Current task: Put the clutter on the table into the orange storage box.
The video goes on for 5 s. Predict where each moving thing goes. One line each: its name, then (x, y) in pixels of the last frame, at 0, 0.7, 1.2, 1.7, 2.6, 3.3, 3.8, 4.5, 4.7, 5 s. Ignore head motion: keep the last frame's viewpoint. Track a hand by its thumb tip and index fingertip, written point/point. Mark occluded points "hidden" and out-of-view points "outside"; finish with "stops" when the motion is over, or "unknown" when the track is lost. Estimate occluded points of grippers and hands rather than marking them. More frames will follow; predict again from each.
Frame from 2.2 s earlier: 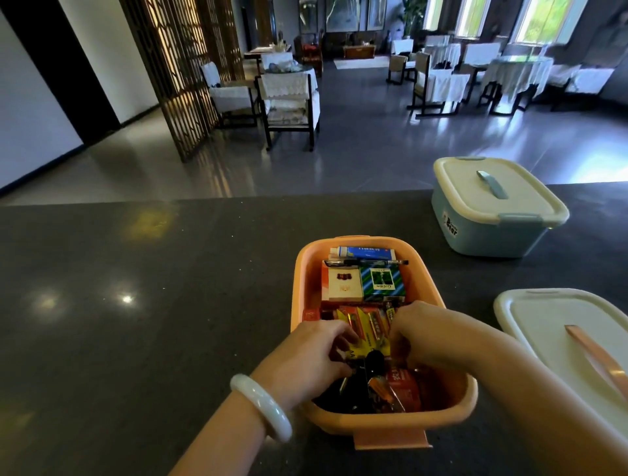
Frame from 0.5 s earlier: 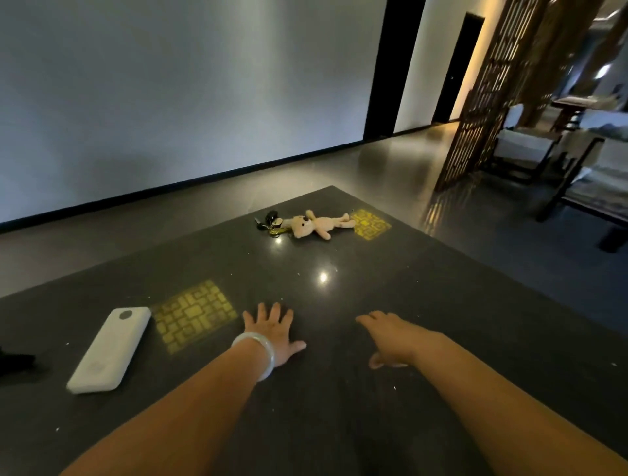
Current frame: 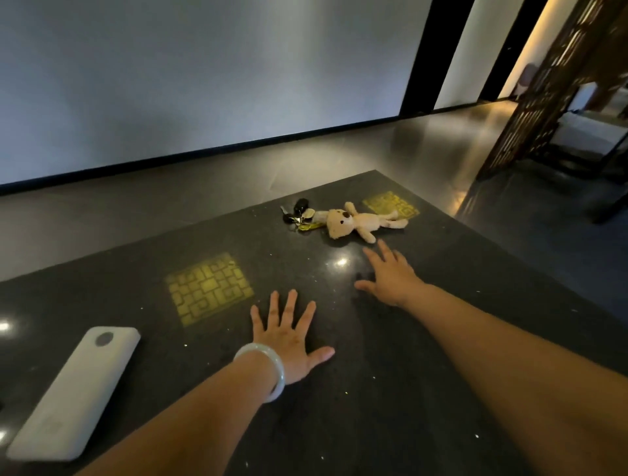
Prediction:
plush teddy bear keychain with keys: (351, 222) (397, 301) (413, 391) outside hidden hidden hidden hidden hidden hidden
left hand: (330, 347)/(313, 298) (331, 344)/(312, 298) outside/(357, 410) outside/(473, 454) unknown
right hand: (356, 282)/(365, 245) (389, 357)/(391, 322) (407, 458)/(428, 381) outside unknown

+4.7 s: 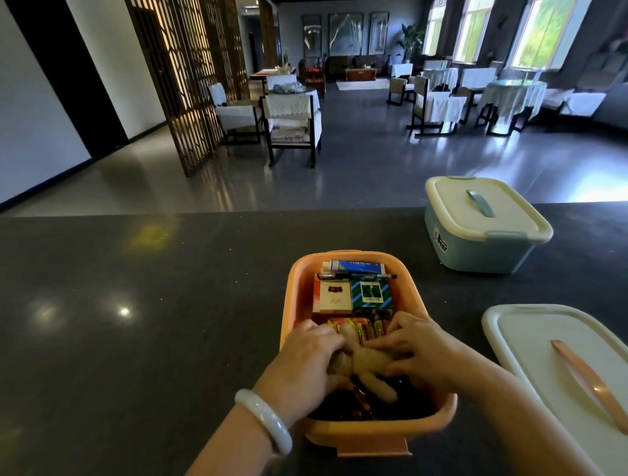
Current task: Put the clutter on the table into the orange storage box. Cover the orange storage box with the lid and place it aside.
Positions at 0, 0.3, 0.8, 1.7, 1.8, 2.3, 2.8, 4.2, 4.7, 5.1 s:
plush teddy bear keychain with keys: (365, 363) (363, 363) (360, 360) (365, 359) (372, 358) (338, 362) (338, 362) (338, 362) (338, 362) hidden
cream lid with orange handle: (574, 378) (574, 378) (574, 378) (574, 378) (574, 378) (574, 378) (574, 378) (528, 393) (518, 302) (377, 306)
left hand: (356, 371)/(360, 341) (350, 385)/(355, 337) (354, 361)/(353, 312) (357, 364)/(356, 322) (366, 366)/(363, 319) (476, 338)/(460, 287) (567, 386)/(520, 349) (514, 379)/(457, 339) (492, 293)/(445, 250) (332, 288)/(309, 262)
right hand: (378, 368)/(363, 348) (389, 364)/(367, 340) (362, 348)/(350, 324) (378, 369)/(357, 338) (390, 369)/(374, 332) (493, 340)/(486, 290) outside/(623, 343) (580, 386)/(579, 359) (591, 291)/(588, 267) (446, 286)/(449, 266)

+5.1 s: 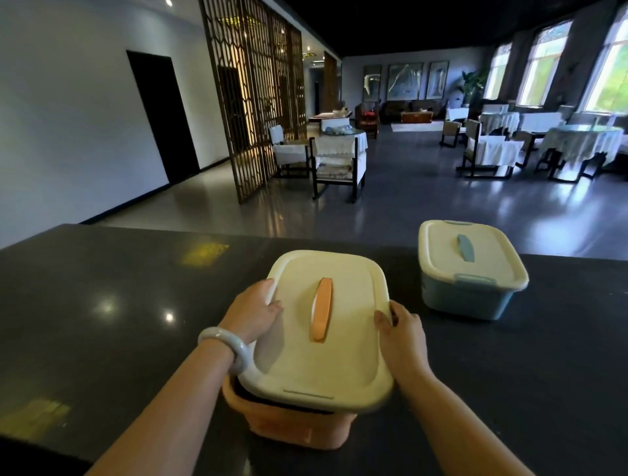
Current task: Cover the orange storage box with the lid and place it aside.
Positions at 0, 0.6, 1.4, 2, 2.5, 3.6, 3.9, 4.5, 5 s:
cream lid with orange handle: (322, 322) (308, 342) (289, 342) (290, 343) (290, 342) (317, 345) stops
left hand: (281, 300)/(272, 278) (256, 319)/(257, 296) (282, 350)/(293, 320) (284, 351)/(294, 321) (284, 353)/(294, 321) (307, 307)/(309, 284) stops
right hand: (378, 312)/(391, 297) (356, 337)/(366, 322) (273, 386)/(287, 338) (272, 448)/(283, 347) (279, 418)/(291, 346) (309, 281)/(321, 276) (316, 281)/(320, 276) (320, 281)/(326, 278) (324, 278)/(326, 282)

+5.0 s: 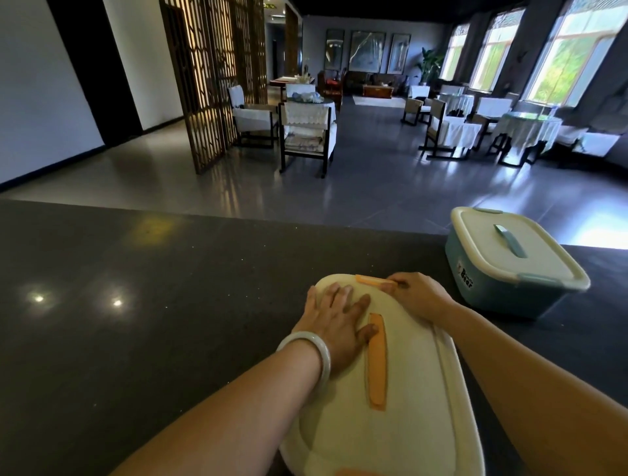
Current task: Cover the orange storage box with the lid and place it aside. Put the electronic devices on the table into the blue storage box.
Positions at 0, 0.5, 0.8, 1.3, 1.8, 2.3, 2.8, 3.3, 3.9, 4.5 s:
orange storage box: hidden (355, 408) (353, 407) (344, 350) (333, 286) (334, 276) (334, 265) stops
cream lid with orange handle: (379, 368) (354, 323) (353, 325) (345, 286) (336, 238) (335, 229) stops
blue storage box: (502, 292) (502, 292) (502, 292) (502, 292) (502, 292) (502, 292) (502, 292) (502, 292) (498, 298) (497, 357)
cream lid with blue handle: (514, 245) (514, 245) (514, 245) (514, 245) (514, 245) (514, 245) (514, 245) (514, 245) (497, 248) (482, 288)
left hand: (374, 325)/(369, 293) (318, 311)/(299, 284) (298, 310)/(292, 289) (290, 260)/(291, 247) (296, 218)/(296, 209) (307, 226)/(297, 216) (313, 242)/(303, 226) (436, 254)/(422, 237) (502, 262)/(477, 240) (504, 321)/(457, 291)
right hand: (381, 283)/(380, 286) (420, 304)/(427, 302) (435, 317)/(437, 303) (410, 288)/(414, 265) (390, 239)/(396, 222) (385, 231)/(394, 217) (380, 245)/(390, 227) (494, 257)/(506, 232) (548, 269)/(567, 252) (561, 303)/(565, 303)

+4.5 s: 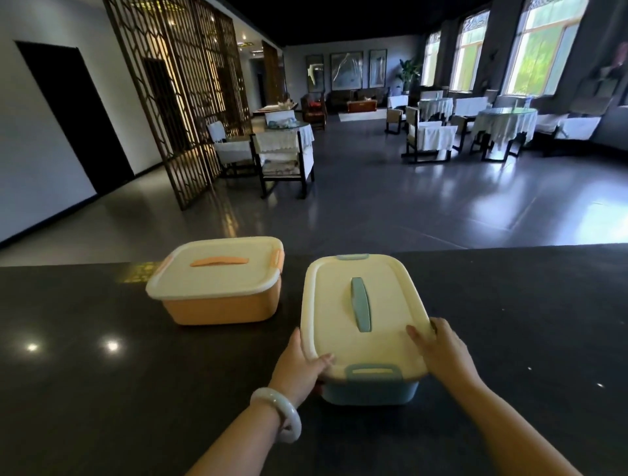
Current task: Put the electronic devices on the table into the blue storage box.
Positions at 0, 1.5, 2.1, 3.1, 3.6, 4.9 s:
blue storage box: (368, 386) outside outside outside stops
cream lid with blue handle: (363, 311) (18, 417) outside outside outside outside
left hand: (332, 353)/(304, 323) outside outside outside outside outside
right hand: (408, 325)/(425, 322) (11, 440)/(37, 439) outside outside outside outside/(40, 351)

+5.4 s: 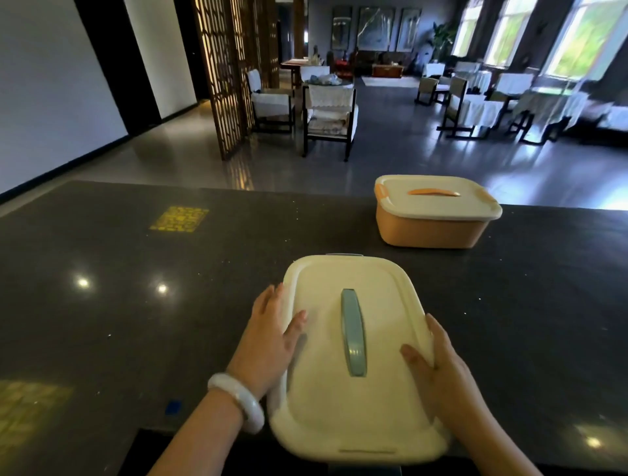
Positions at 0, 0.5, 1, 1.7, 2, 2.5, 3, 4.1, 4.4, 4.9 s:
blue storage box: (363, 468) (363, 468) (363, 468) (363, 468) (363, 468) (363, 468) (357, 346) (325, 320) hidden hidden
cream lid with blue handle: (354, 343) (358, 327) (501, 293) (507, 355) (506, 356) (511, 350) (511, 350) hidden hidden hidden
left hand: (303, 311)/(281, 280) (312, 320)/(282, 279) (471, 291)/(427, 245) (481, 349)/(447, 317) (480, 350)/(447, 318) (470, 314)/(453, 290) (281, 330)/(273, 317) (113, 373)/(99, 343) outside outside
right hand: (400, 345)/(430, 314) (406, 329)/(427, 302) (558, 293)/(566, 268) (551, 358)/(565, 338) (550, 357)/(568, 339) (482, 331)/(485, 301) (397, 339)/(403, 312) (144, 369)/(146, 323) outside/(19, 423) outside

